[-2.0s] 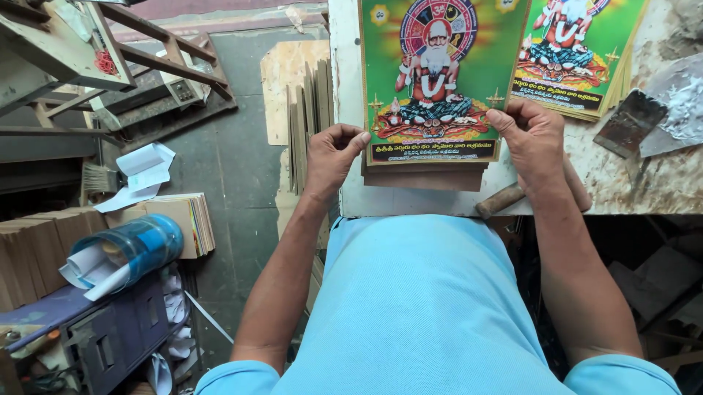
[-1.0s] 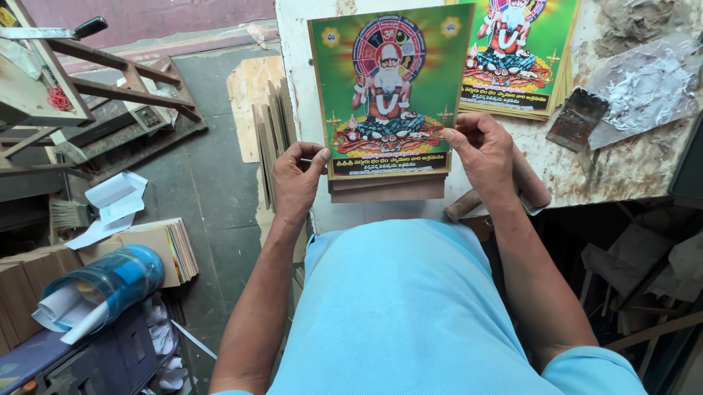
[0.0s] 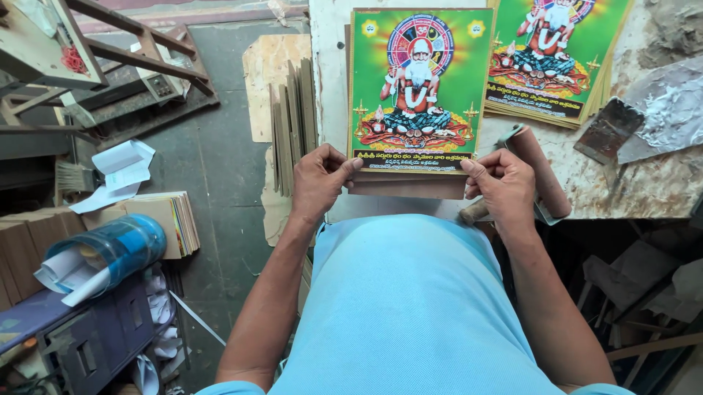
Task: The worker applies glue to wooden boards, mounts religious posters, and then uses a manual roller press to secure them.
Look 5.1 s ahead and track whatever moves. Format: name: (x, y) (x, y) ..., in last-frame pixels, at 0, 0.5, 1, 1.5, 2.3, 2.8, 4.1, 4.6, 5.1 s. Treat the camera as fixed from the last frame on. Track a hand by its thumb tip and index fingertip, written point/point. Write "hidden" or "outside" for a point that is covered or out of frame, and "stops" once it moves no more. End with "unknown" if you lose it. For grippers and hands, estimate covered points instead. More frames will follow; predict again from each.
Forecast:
left hand: (360, 161)/(347, 170) (358, 161)/(348, 172) (358, 161)/(347, 173) (357, 161)/(346, 173) (356, 162)/(346, 171) (355, 162)/(347, 170) (370, 45)/(349, 21) (368, 42)/(358, 22) (365, 36)/(357, 18)
right hand: (466, 162)/(474, 170) (465, 162)/(473, 172) (465, 165)/(474, 174) (465, 165)/(473, 174) (463, 166)/(472, 174) (464, 165)/(472, 172) (471, 39)/(486, 21) (467, 38)/(477, 24) (468, 47)/(493, 16)

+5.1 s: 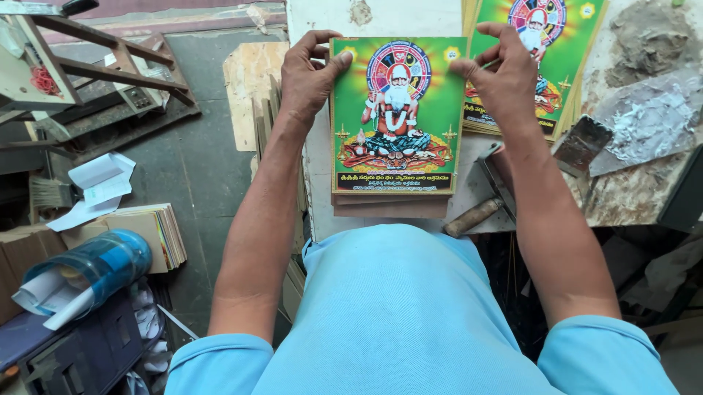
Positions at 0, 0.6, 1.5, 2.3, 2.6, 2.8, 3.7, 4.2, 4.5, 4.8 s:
hand roller with wooden handle: (492, 192) (492, 192) (508, 203) (531, 209) (453, 181) (440, 158) (418, 187) (380, 153) (377, 167) (353, 163)
left hand: (351, 56)/(342, 37) (357, 59)/(328, 33) (339, 185)/(326, 162) (334, 189)/(328, 166) (330, 186)/(323, 159) (335, 190)/(322, 160) (343, 202)/(325, 172) (343, 202)/(322, 170) (348, 205)/(313, 167) (347, 201)/(291, 165)
right hand: (454, 67)/(479, 36) (511, 196)/(533, 180) (484, 214)/(477, 201) (557, 186)/(561, 194) (453, 161)/(459, 166) (456, 130)/(459, 132) (416, 150)/(422, 158) (401, 131)/(404, 120) (378, 124)/(385, 137) (348, 131)/(357, 127)

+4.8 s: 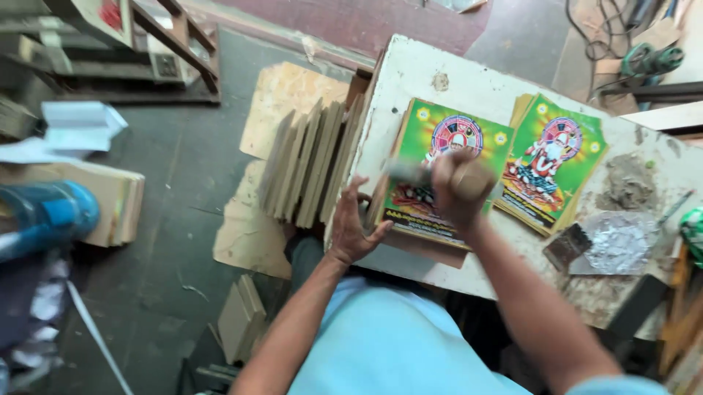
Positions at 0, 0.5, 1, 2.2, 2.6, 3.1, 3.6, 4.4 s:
green religious poster with backing board: (445, 170) (445, 170) (445, 170) (445, 170) (445, 170) (445, 170) (465, 167) (450, 219)
hand roller with wooden handle: (445, 179) (447, 138) (434, 210) (546, 86) (530, 141) (494, 238) (544, 263) (544, 226)
left hand: (392, 218)/(359, 171) (392, 219)/(347, 169) (396, 230)/(335, 174) (438, 185)/(405, 139) (435, 186)/(411, 144) (422, 185)/(403, 146) (427, 221)/(402, 174) (412, 269)/(396, 260)
right hand: (442, 156)/(446, 157) (423, 121)/(430, 124) (414, 190)/(418, 192) (592, 43)/(585, 55) (585, 92)/(567, 105) (547, 215)/(530, 222) (573, 266)/(569, 270) (535, 296)/(530, 272)

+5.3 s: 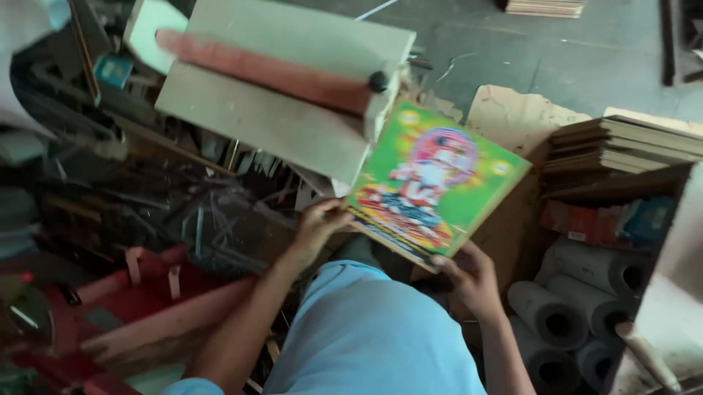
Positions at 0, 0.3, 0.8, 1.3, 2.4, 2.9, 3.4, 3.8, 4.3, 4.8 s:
green religious poster with backing board: (432, 184) (321, 206) (310, 203) (338, 191) stops
press crank handle: hidden (465, 123) (465, 123) (465, 123) (510, 188) (509, 166) (509, 166) (513, 164) (517, 163) (499, 226)
long pink press roller: (266, 71) (266, 71) (266, 71) (266, 71) (335, 129) (319, 140) (315, 145) (310, 149) (320, 152) (315, 145)
left hand: (350, 217)/(353, 211) (269, 252)/(275, 244) (260, 239)/(266, 234) (346, 194)/(341, 162) (438, 179)/(438, 143) (418, 182)/(425, 144) (426, 181)/(427, 145) (421, 181)/(421, 143) (427, 185)/(423, 148) (423, 166)/(430, 144)
right hand: (437, 258)/(436, 239) (354, 260)/(350, 248) (379, 260)/(378, 263) (495, 196)/(496, 189) (496, 172)/(482, 171) (483, 178)/(475, 172) (488, 157)/(515, 168) (498, 177)/(501, 147) (493, 171)/(485, 166) (474, 183)/(472, 184)

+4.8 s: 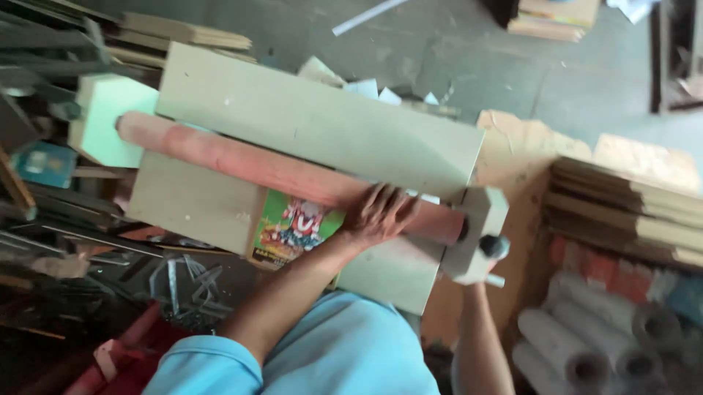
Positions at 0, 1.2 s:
press crank handle: (493, 281) (507, 232)
long pink press roller: (290, 178) (277, 140)
left hand: (410, 212)/(418, 190) (275, 165)/(254, 132)
right hand: (469, 229)/(467, 228) (484, 223)/(497, 226)

